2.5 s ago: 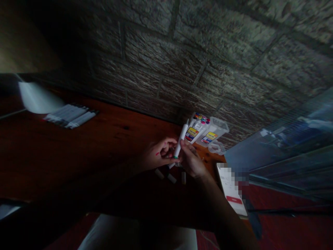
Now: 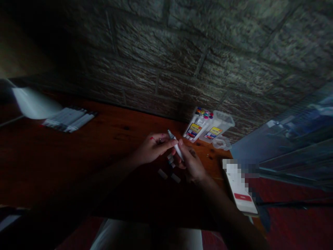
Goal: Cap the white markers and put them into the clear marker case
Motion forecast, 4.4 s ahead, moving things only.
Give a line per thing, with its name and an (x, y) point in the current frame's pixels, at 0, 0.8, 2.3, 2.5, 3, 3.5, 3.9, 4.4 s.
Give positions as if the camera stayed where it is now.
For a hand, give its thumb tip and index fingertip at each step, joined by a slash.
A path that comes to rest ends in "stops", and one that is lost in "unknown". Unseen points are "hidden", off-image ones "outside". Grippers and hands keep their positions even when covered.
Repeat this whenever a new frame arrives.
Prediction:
white marker with gray tip: (176, 147) (177, 146) (157, 129) (158, 128) (162, 131) (168, 138) (170, 141) (185, 138)
left hand: (179, 141)/(176, 148) (179, 142)/(174, 150) (154, 115)/(157, 124) (154, 114)/(158, 123) (160, 119)/(164, 124) (171, 129)/(169, 134) (174, 136)/(174, 134) (171, 133)/(177, 136)
right hand: (180, 140)/(172, 154) (179, 141)/(174, 153) (177, 151)/(176, 137) (173, 156)/(171, 143) (170, 156)/(168, 143) (169, 155)/(166, 146) (173, 147)/(168, 146) (185, 136)/(180, 142)

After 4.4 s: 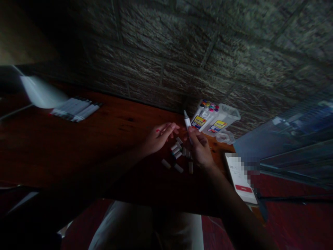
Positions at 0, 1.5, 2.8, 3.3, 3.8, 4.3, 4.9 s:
white marker cap with green end: hidden hidden hidden hidden (183, 140) (180, 130) (176, 131)
left hand: (176, 124)/(181, 128) (184, 150)/(187, 128) (180, 138)/(178, 139) (185, 149)/(182, 138) (183, 150)/(181, 137) (177, 132)/(178, 126) (179, 136)/(179, 131)
right hand: (190, 128)/(184, 134) (191, 128)/(188, 125) (186, 131)/(182, 143) (189, 128)/(183, 136) (189, 129)/(188, 125) (190, 129)/(188, 126) (190, 128)/(187, 131)

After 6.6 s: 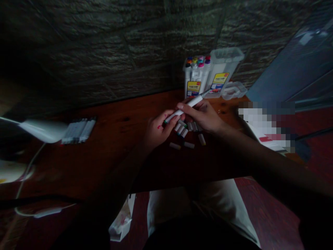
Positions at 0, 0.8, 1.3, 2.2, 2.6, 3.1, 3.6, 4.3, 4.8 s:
white marker with gray tip: (188, 106) (195, 117) (193, 110) (191, 124) (188, 120) (184, 126) (182, 129) (181, 129) (177, 124)
white marker cap with green end: (171, 117) (175, 128) (172, 118) (170, 135) (168, 131) (163, 136) (162, 138) (163, 139) (159, 132)
left hand: (177, 119)/(178, 117) (185, 125)/(183, 122) (166, 107)/(186, 112) (182, 120)/(190, 115) (153, 102)/(188, 108) (141, 101)/(162, 105) (132, 103)/(156, 108) (133, 106)/(154, 115) (127, 103)/(151, 110)
right hand: (180, 106)/(180, 114) (187, 103)/(194, 118) (187, 99)/(193, 115) (181, 111)/(178, 125) (182, 106)/(183, 122) (174, 116)/(183, 128) (176, 119)/(182, 132) (174, 121)/(180, 130) (168, 119)/(176, 129)

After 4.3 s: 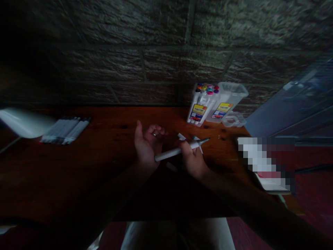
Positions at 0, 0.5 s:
white marker cap with green end: (161, 157) (159, 150)
left hand: (137, 117)/(157, 129) (131, 112)/(155, 124)

